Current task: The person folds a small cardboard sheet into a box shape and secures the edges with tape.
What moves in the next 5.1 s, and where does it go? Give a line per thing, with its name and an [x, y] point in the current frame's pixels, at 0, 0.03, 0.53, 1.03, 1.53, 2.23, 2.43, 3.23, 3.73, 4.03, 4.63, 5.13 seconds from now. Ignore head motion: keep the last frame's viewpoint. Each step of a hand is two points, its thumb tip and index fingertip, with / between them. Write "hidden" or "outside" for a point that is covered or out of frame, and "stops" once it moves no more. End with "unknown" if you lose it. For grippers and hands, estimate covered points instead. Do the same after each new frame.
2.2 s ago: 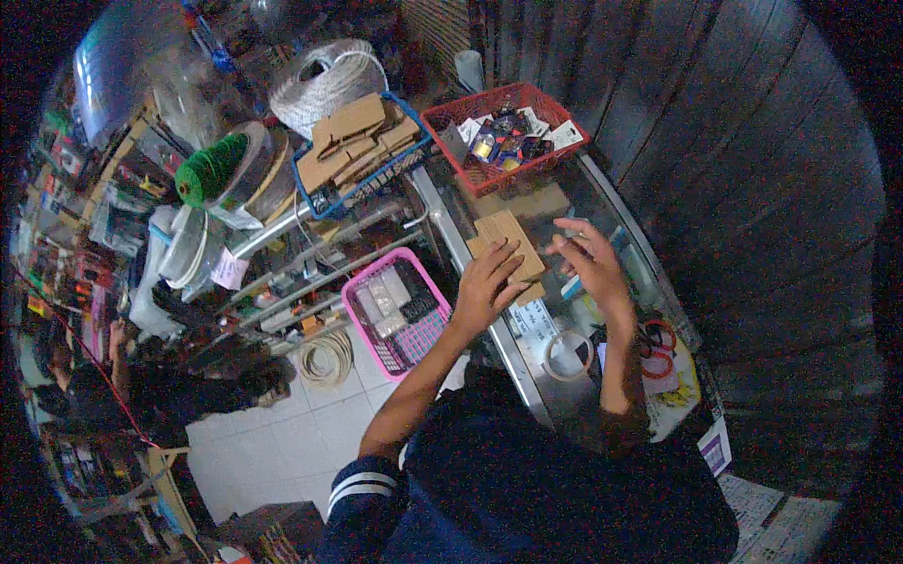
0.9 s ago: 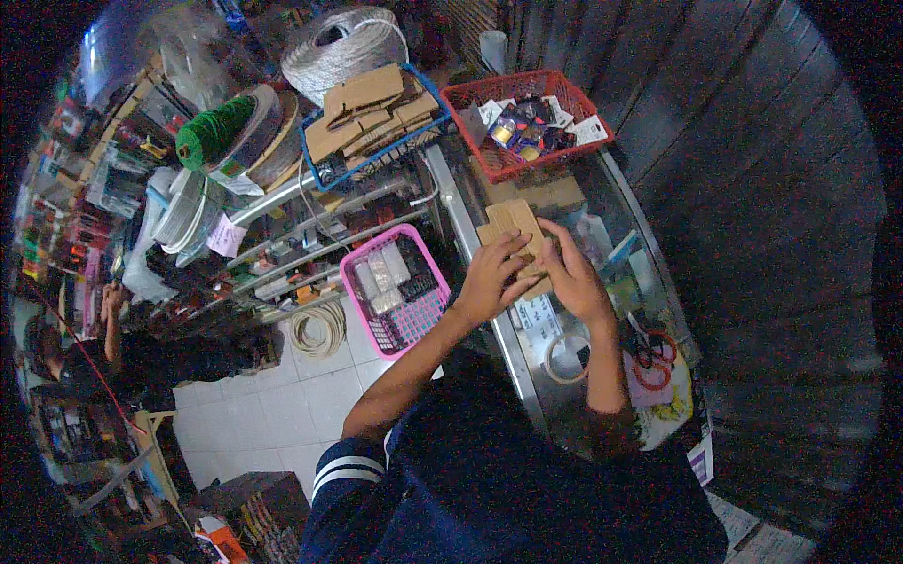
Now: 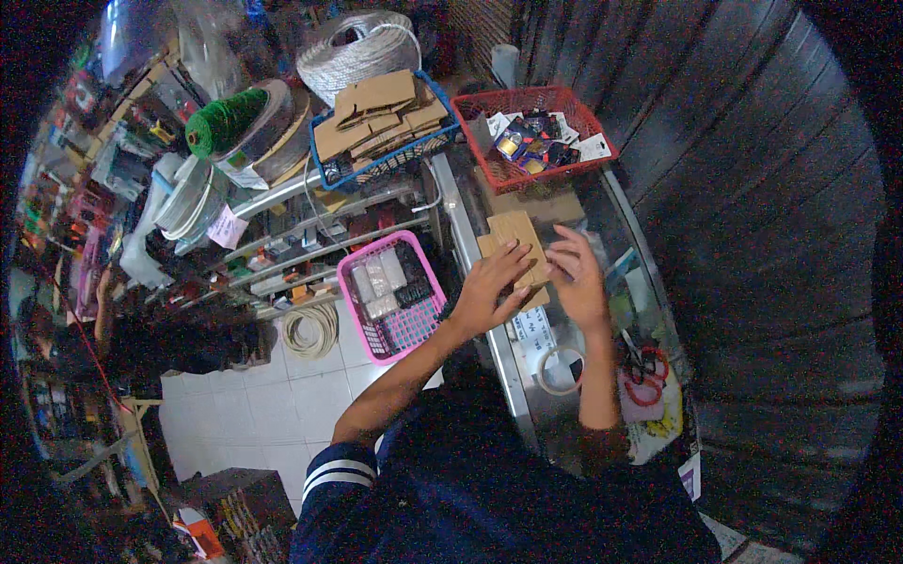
right hand: [545, 266]/[557, 229] [543, 268]/[556, 230] [546, 277]/[553, 232] [552, 253]/[551, 232] [545, 254]/[551, 230] [544, 256]/[563, 224] [548, 255]/[562, 226] [541, 255]/[568, 220] [550, 253]/[580, 221] [554, 253]/[575, 227] [573, 250]/[581, 226] [576, 252]/[586, 226]

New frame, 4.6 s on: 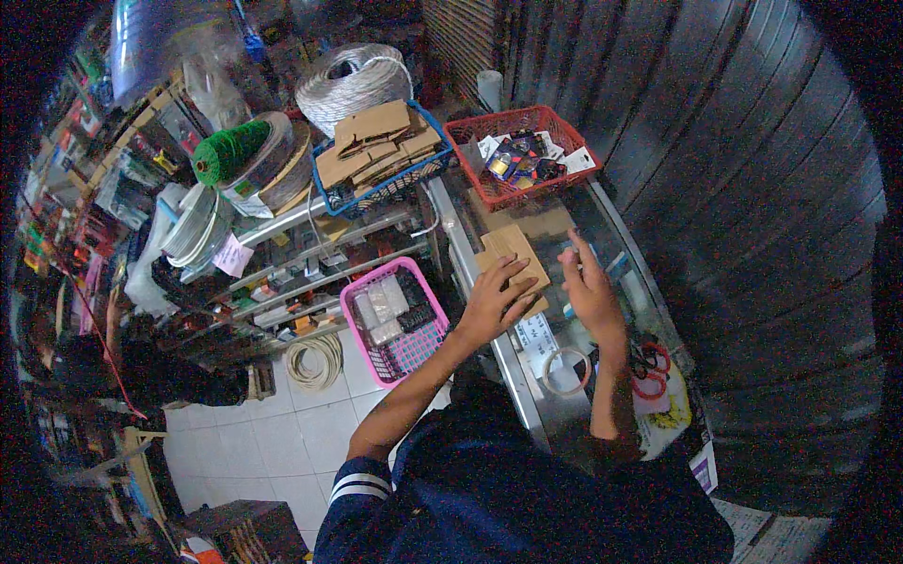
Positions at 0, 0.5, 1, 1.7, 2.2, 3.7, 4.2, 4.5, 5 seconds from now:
small folded cardboard box: [514, 264] [518, 267] [535, 271] [528, 291] [532, 297] [528, 291] [526, 291] [528, 295] [533, 297]
left hand: [529, 302]/[534, 280] [512, 299]/[532, 279] [537, 289]/[548, 263] [539, 295]/[531, 262] [538, 292]/[525, 260] [525, 288]/[530, 258] [525, 292]/[524, 251] [525, 293]/[535, 262] [533, 286]/[545, 263]
right hand: [566, 255]/[572, 233] [570, 256]/[577, 232] [575, 260]/[586, 225] [574, 275]/[586, 245] [535, 293]/[537, 265] [534, 293]/[549, 248] [533, 295]/[536, 263] [546, 298]/[554, 263] [585, 360]/[600, 322]

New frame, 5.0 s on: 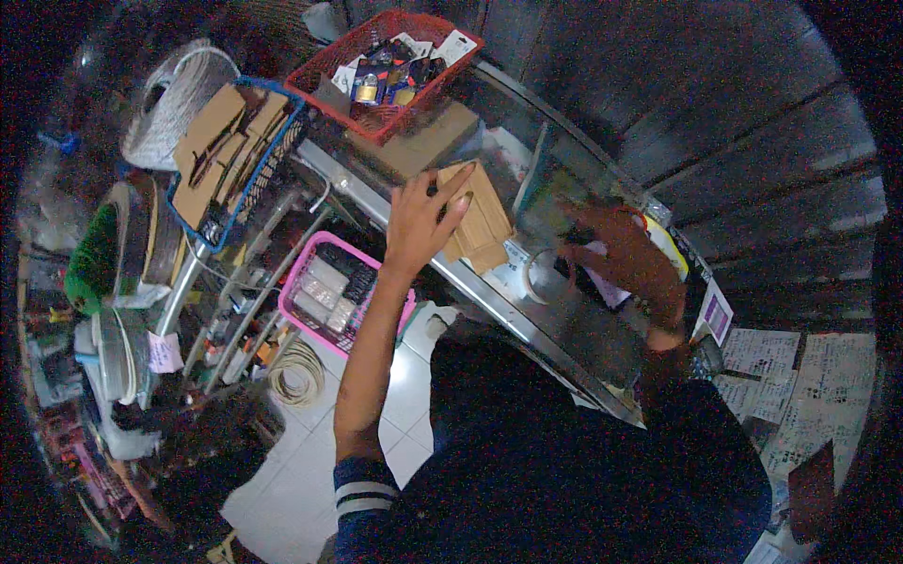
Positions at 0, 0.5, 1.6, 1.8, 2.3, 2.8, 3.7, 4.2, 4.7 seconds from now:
small folded cardboard box: [474, 216] [461, 200] stops
roll of clear tape: [549, 276] [543, 271] [524, 448] [523, 439] [442, 400] [411, 368] [445, 308] [494, 347] [493, 377]
left hand: [467, 203]/[468, 171] [448, 192]/[425, 149] [476, 452]/[462, 415] [476, 441]/[471, 401] [410, 394]/[409, 358] [372, 370]/[374, 332] [385, 330]/[368, 291] [445, 373]/[406, 336] [435, 404]/[397, 374]
right hand: [566, 260]/[561, 211] [550, 301]/[553, 289] [562, 455]/[564, 421] [533, 464]/[522, 435] [443, 389]/[416, 382] [413, 348]/[396, 330] [477, 321]/[462, 257] [541, 326]/[558, 303] [537, 371]/[530, 348]

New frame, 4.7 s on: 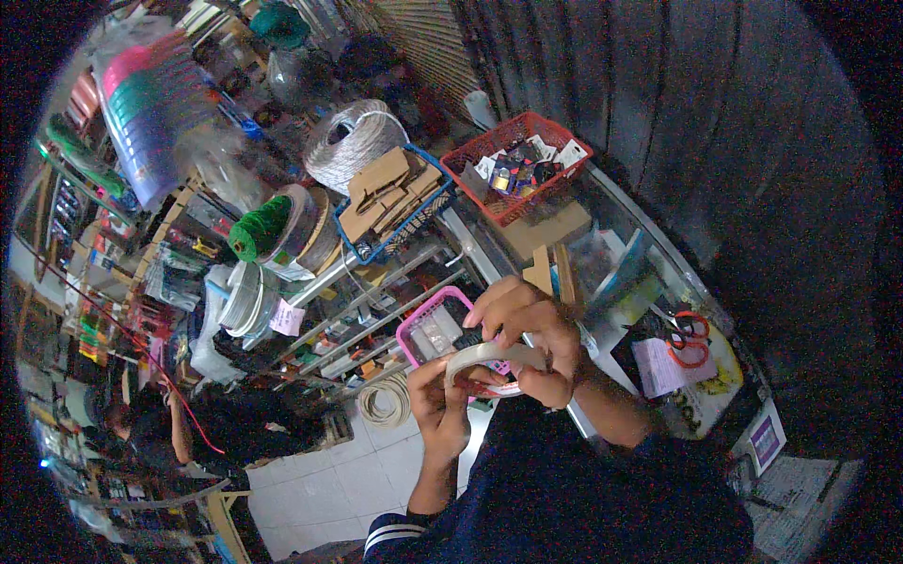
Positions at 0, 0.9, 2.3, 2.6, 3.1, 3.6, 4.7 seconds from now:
roll of clear tape: [492, 371] [493, 351] [522, 308] [510, 323] [503, 357] [502, 377] [497, 407]
left hand: [456, 383]/[444, 357] [463, 368]/[455, 337] [490, 321]/[487, 298] [482, 346]/[477, 318] [472, 380]/[466, 348] [460, 397]/[451, 371] [453, 419]/[433, 392]
right hand: [514, 369]/[504, 342] [516, 349]/[526, 341] [531, 311]/[576, 291] [526, 319]/[558, 306] [519, 362]/[561, 353] [522, 382]/[572, 369] [535, 414]/[578, 413]

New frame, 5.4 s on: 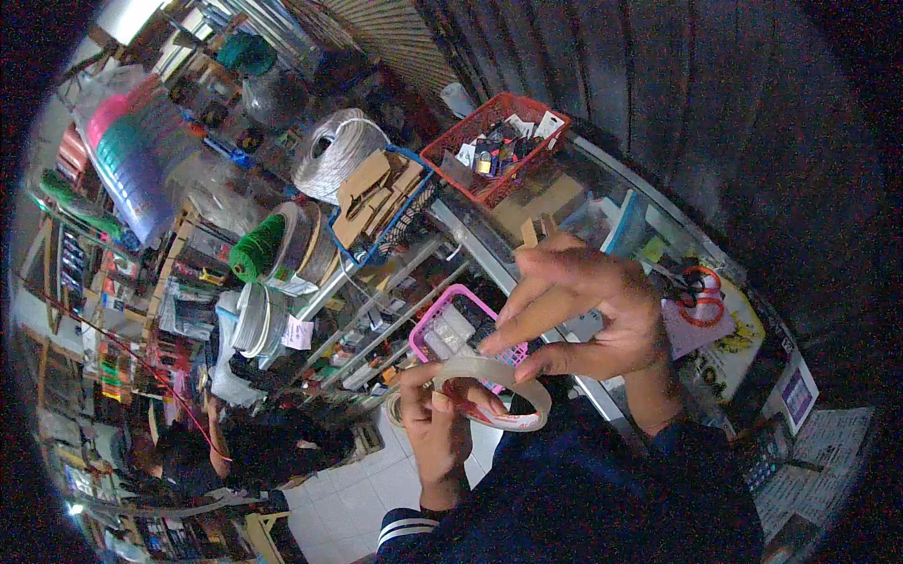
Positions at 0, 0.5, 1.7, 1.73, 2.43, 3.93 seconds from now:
roll of clear tape: [491, 392] [495, 359] [509, 393] [509, 394] [538, 443] [510, 375]
small black-handled scissors: [683, 288] [683, 288] [683, 288] [683, 288] [683, 288] [658, 273]
left hand: [438, 391]/[441, 365] [458, 350]/[464, 314] [493, 367]/[476, 350] [488, 373]/[475, 357] [538, 428]/[536, 426] [534, 414]/[524, 344]
right hand: [522, 385]/[510, 256] [499, 324]/[501, 296] [457, 362]/[457, 337] [454, 371]/[455, 345] [513, 425]/[509, 372] [652, 265]/[635, 230]

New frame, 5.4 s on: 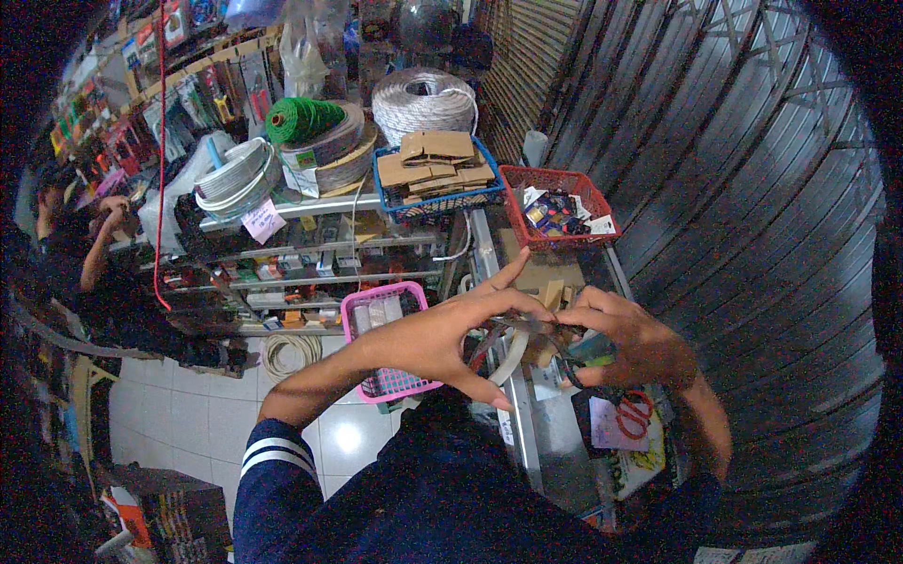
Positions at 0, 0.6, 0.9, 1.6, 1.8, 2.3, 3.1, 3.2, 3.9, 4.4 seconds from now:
small folded cardboard box: [552, 307] [552, 307] [552, 307] [552, 307] [552, 307] [552, 307] [552, 316] [551, 317] [542, 329] [542, 330]
roll of clear tape: [497, 352] [492, 350] [486, 335] [586, 417] [564, 409] stops
small black-handled scissors: [564, 361] [565, 348] [614, 378] [628, 401] [628, 399] [631, 388] hidden hidden hidden hidden
left hand: [498, 406]/[548, 320] [503, 403]/[509, 237] [501, 392]/[488, 226] [585, 435]/[615, 384] [574, 397]/[588, 349] [521, 367]/[536, 315] [549, 345]/[549, 289] [553, 344]/[554, 292] [549, 352]/[548, 307] [540, 346]/[552, 308]
right hand: [583, 380]/[559, 318] [582, 392]/[562, 333] [622, 394]/[615, 361] [631, 407]/[638, 394] [619, 373]/[620, 361] [546, 330]/[575, 287] [583, 299]/[598, 280] [577, 298]/[590, 280] [559, 305]/[569, 285] [559, 306]/[567, 286]

